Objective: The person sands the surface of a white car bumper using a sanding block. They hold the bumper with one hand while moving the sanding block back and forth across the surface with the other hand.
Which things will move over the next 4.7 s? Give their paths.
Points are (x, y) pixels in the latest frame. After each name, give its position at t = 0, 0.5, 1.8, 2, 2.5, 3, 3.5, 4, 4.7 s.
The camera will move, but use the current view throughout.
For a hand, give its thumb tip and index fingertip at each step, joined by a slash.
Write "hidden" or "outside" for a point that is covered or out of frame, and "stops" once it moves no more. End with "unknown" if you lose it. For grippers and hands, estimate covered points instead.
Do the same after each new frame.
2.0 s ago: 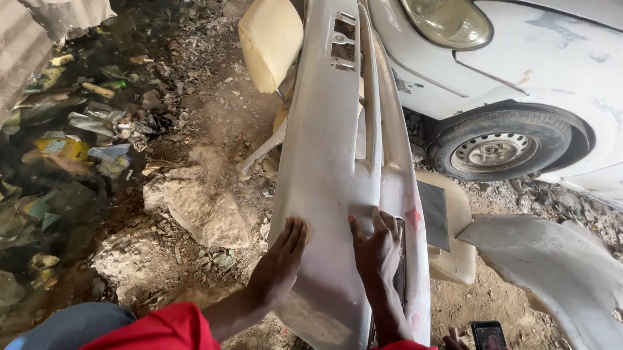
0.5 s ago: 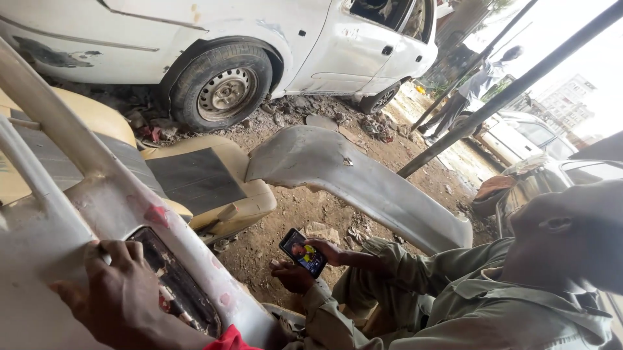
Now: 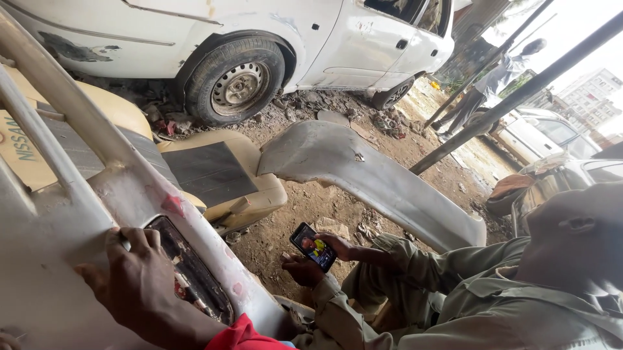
white car bumper: (68, 219) (62, 221) (9, 217) (8, 218) (3, 228) (3, 226) outside outside outside

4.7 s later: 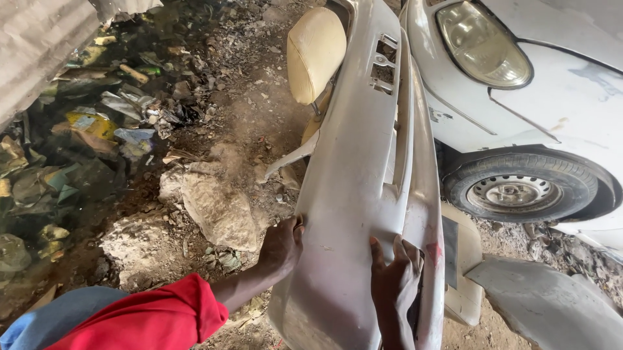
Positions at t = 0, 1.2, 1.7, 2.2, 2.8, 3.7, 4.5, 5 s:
white car bumper: (367, 185) (402, 216) (406, 217) (391, 205) (377, 184) stops
small brown sanding block: (299, 226) hidden hidden hidden (310, 232) (307, 207) (311, 207) (314, 196)
right hand: (374, 241)/(398, 236) (396, 258)/(416, 252) (400, 257)/(421, 253) (383, 255)/(410, 254) (379, 244)/(404, 238) (382, 240)/(403, 236) stops

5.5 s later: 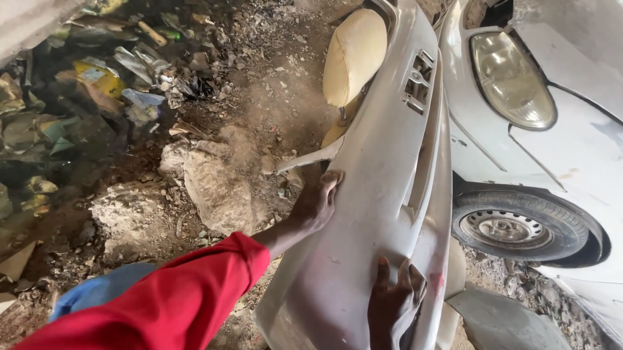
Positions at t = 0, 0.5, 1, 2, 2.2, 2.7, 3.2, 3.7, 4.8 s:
white car bumper: (385, 199) (383, 205) (382, 209) (384, 209) (383, 210) (387, 209) (388, 207) (388, 210) (396, 231)
small brown sanding block: (335, 179) (329, 196) (316, 236) (324, 260) (335, 232) (325, 240) (314, 251) (319, 243) (324, 233)
left hand: (337, 179)/(323, 185) (329, 192)/(327, 221) (291, 257)/(325, 230) (305, 282)/(328, 258) (325, 247)/(342, 229) (322, 266)/(328, 235) (289, 277)/(321, 250) (299, 268)/(325, 237) (315, 256)/(332, 228)

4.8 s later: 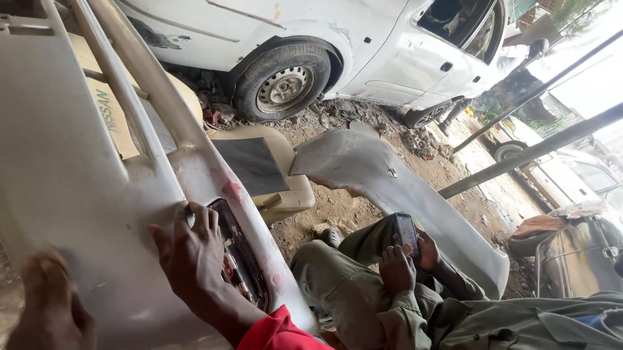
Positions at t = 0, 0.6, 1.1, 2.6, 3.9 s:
white car bumper: (122, 190) (127, 200) (124, 175) (107, 166) (122, 171)
small brown sanding block: (47, 267) (58, 275) (21, 264) (4, 284) (27, 295)
left hand: (69, 296)/(48, 254) (103, 303)/(58, 269) (43, 279)/(26, 246) outside/(27, 259) (52, 309)/(30, 276)
right hand: (152, 228)/(184, 201) (212, 212)/(192, 211) (151, 234)/(183, 205) (149, 223)/(177, 199) (159, 227)/(182, 203)

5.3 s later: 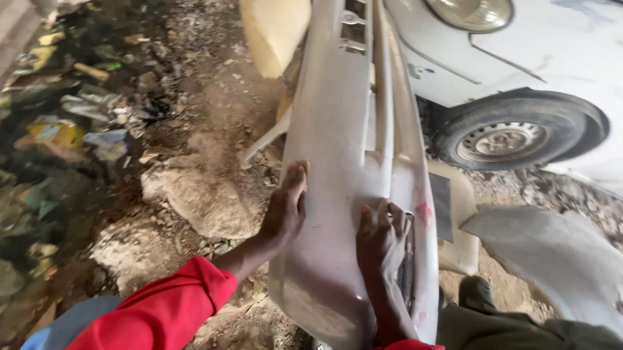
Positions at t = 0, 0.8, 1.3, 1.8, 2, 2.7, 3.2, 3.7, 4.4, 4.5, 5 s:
white car bumper: (355, 160) (356, 168) (356, 168) (356, 168) (356, 168) (353, 162) (357, 155) (356, 130) (359, 135) (362, 138) (363, 146)
small brown sanding block: (300, 172) (320, 235) (324, 239) (349, 224) (356, 223) (458, 234) (458, 253) (456, 217) (441, 219) (445, 224) (447, 228)
left hand: (305, 189)/(306, 166) (313, 256)/(322, 224) (305, 230)/(288, 211) (314, 224)/(311, 216) (304, 203)/(289, 192) (284, 190)/(285, 225) (280, 204)/(296, 222) (266, 131)/(267, 141) (314, 160)/(284, 185) (330, 198)/(273, 179) (324, 244)/(308, 229)
right hand: (363, 207)/(384, 201) (329, 242)/(337, 233) (320, 253)/(326, 230) (319, 243)/(351, 214) (343, 240)/(349, 219) (464, 244)/(458, 233) (468, 250)/(452, 250) (471, 218)/(448, 222) (452, 218)/(431, 224) (456, 225)/(436, 232) (454, 229)/(444, 234)

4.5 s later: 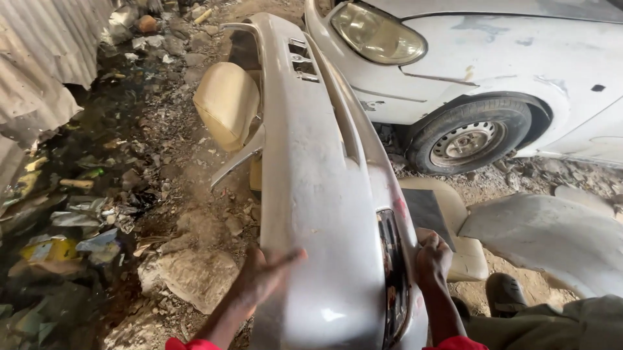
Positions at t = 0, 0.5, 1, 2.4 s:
small brown sanding block: (425, 237) (429, 240) (423, 233) (430, 254)
left hand: (303, 246)/(254, 241) (309, 291)/(291, 280) (307, 287)/(278, 261) (299, 294)/(290, 286)
right hand: (435, 235)/(420, 247) (436, 239)/(428, 247) (432, 229)/(417, 239) (442, 254)/(429, 263)

